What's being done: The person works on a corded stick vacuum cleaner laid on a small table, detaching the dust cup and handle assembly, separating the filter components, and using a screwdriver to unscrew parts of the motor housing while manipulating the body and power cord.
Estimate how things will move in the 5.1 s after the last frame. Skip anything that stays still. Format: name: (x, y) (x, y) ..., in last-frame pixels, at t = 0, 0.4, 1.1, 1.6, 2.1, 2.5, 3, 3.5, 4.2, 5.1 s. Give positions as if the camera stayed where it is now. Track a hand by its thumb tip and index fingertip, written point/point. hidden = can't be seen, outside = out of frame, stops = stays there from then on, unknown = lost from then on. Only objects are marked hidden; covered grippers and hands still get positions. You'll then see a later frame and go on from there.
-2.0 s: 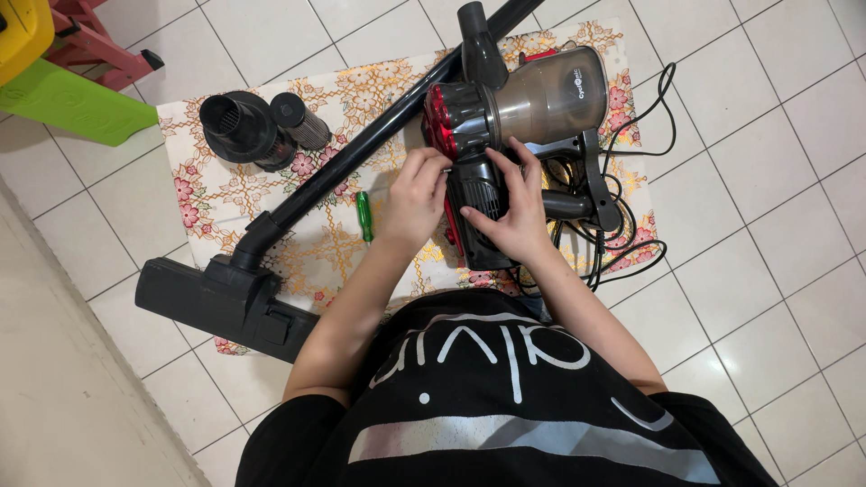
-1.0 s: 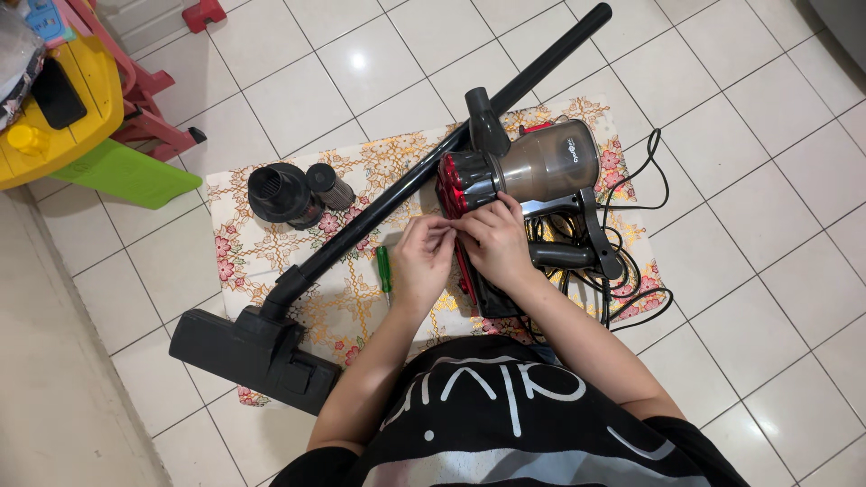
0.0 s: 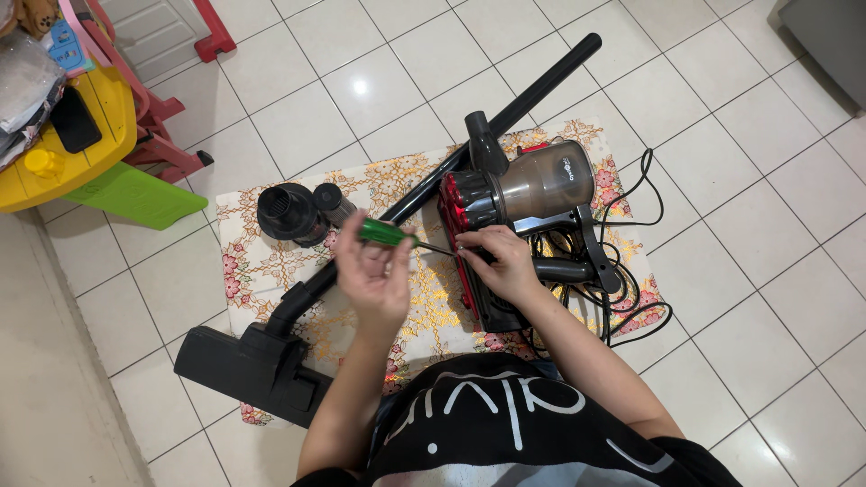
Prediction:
green-handled screwdriver: (395, 237) (422, 241) (411, 236) (418, 240) (413, 237) (425, 240) (426, 228) (436, 235) (460, 242) (473, 238)
left hand: (406, 242)/(362, 210) (433, 249)/(396, 219) (423, 244)/(383, 218) (430, 246)/(394, 220) (426, 243)/(390, 218) (433, 243)/(408, 215) (434, 232)/(417, 205) (441, 242)/(433, 215) (476, 255)/(480, 229) (482, 241)/(474, 223)

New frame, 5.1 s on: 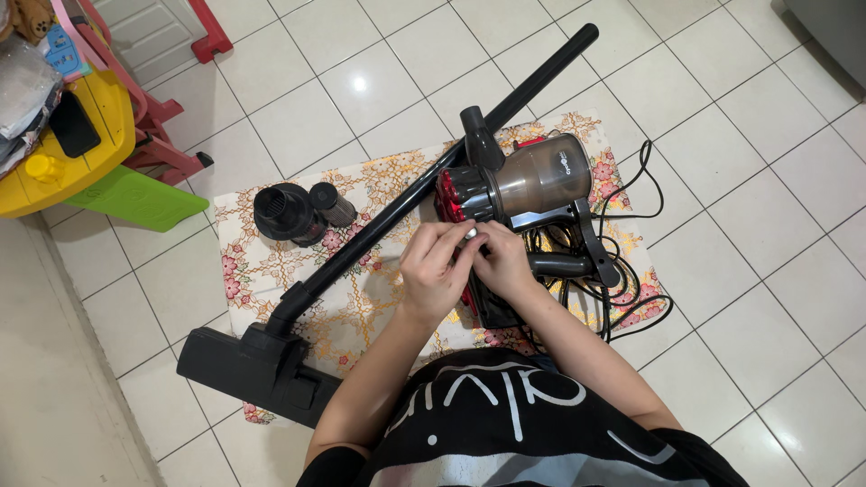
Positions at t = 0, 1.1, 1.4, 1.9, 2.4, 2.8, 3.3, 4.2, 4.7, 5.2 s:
right hand: (468, 243)/(464, 227) (471, 244)/(465, 182) (471, 238)/(471, 193) (474, 246)/(468, 183) (469, 240)/(471, 194) (471, 240)/(473, 192) (473, 246)/(463, 199) (475, 252)/(458, 203) (469, 244)/(472, 208) (476, 250)/(453, 205)

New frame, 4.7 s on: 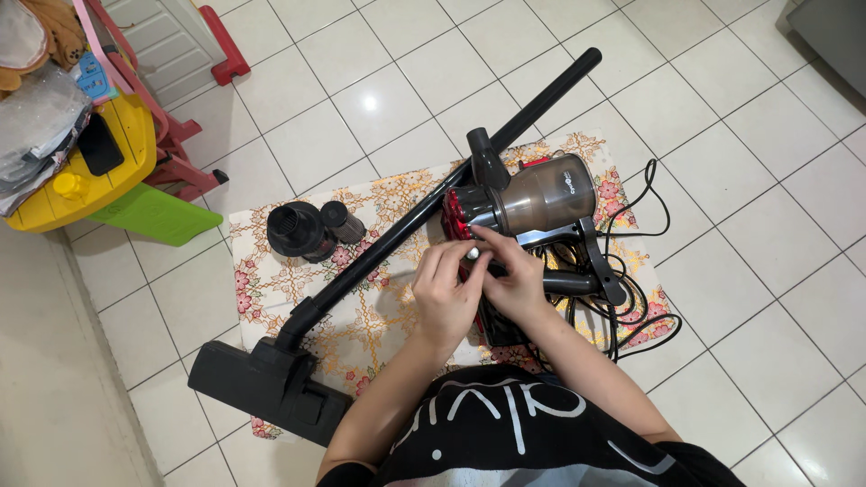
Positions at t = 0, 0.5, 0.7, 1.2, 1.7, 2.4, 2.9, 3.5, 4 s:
right hand: (476, 262)/(479, 227) (482, 267)/(460, 223) (483, 261)/(463, 218) (478, 258)/(471, 222) (472, 260)/(462, 222) (476, 266)/(464, 239) (473, 259)/(473, 240) (482, 261)/(467, 244) (475, 262)/(477, 244)

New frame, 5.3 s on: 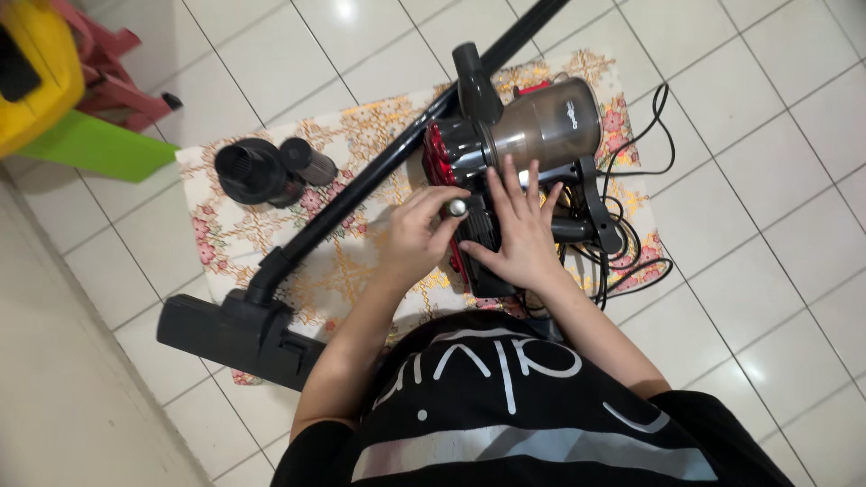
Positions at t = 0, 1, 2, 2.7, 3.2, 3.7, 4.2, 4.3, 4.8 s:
green-handled screwdriver: (456, 208) (422, 228) (462, 205) (448, 206) (445, 197) (456, 197) (453, 195) (458, 191) hidden
left hand: (461, 212)/(462, 189) (449, 234)/(408, 210) (465, 217)/(458, 187) (455, 198)/(449, 174) (456, 198)/(461, 169) (485, 193)/(482, 193) (477, 180)/(469, 181) (485, 179)/(477, 183) (483, 186)/(475, 183)
right hand: (463, 244)/(490, 170) (469, 268)/(495, 192) (469, 216)/(459, 175) (449, 200)/(448, 186) (462, 206)/(448, 184) (461, 210)/(458, 188) (453, 210)/(455, 190) (455, 208)/(456, 187) (460, 213)/(446, 200)

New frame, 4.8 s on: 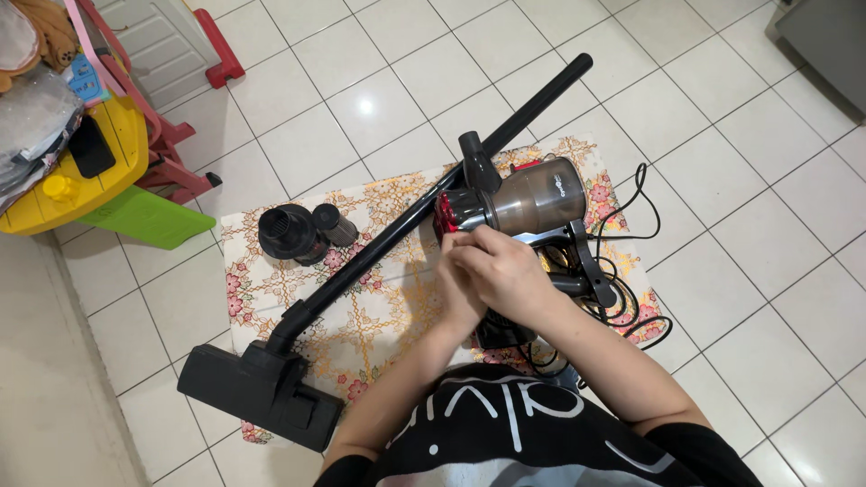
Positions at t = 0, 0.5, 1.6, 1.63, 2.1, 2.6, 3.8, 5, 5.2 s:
green-handled screwdriver: hidden hidden hidden hidden hidden (468, 236) (462, 207) (474, 213) (475, 212)
vacuum cleaner body with dust cup and handle: (517, 230) (517, 230) (517, 230) (517, 230) (517, 230) (521, 227) (530, 224) stops
left hand: (488, 247)/(480, 244) (498, 265)/(500, 246) (485, 248)/(486, 239) (485, 249)/(484, 237) (492, 229)/(494, 237) (492, 215)/(486, 236) (479, 214)/(462, 194) (492, 186)/(491, 207) (493, 186)/(493, 208)
right hand: (467, 270)/(454, 257) (475, 268)/(452, 260) (468, 265)/(457, 248) (467, 265)/(457, 247) (464, 262)/(446, 253) (477, 281)/(489, 219) (474, 258)/(485, 213) (462, 238)/(479, 182) (462, 239)/(477, 182)

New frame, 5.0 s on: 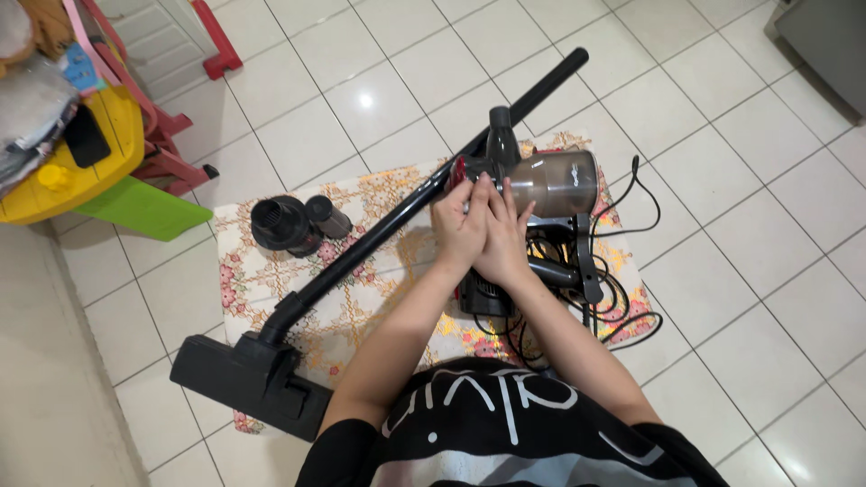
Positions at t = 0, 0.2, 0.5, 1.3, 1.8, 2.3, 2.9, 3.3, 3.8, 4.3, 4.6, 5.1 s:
green-handled screwdriver: (467, 207) (468, 207) (468, 204) (472, 202) (471, 204) (471, 208) (472, 207) (472, 207) (474, 202) (469, 200) (463, 196) (452, 195)
left hand: (485, 181)/(485, 202) (486, 180)/(487, 203) (488, 186)/(487, 204) (491, 196)/(485, 189) (472, 213)/(475, 193) (479, 213)/(484, 198) (489, 182)/(494, 206) (484, 211)/(483, 198) (484, 207)/(478, 184) (486, 203)/(471, 180) (483, 196)/(468, 174) (474, 189)/(462, 164)
right hand: (456, 232)/(474, 177) (456, 233)/(471, 177) (458, 235)/(473, 178) (456, 228)/(468, 183) (454, 239)/(467, 196) (459, 235)/(469, 201) (460, 234)/(471, 183) (461, 234)/(471, 186) (456, 240)/(470, 206) (454, 241)/(468, 199) (452, 242)/(468, 189) (455, 242)/(461, 204)

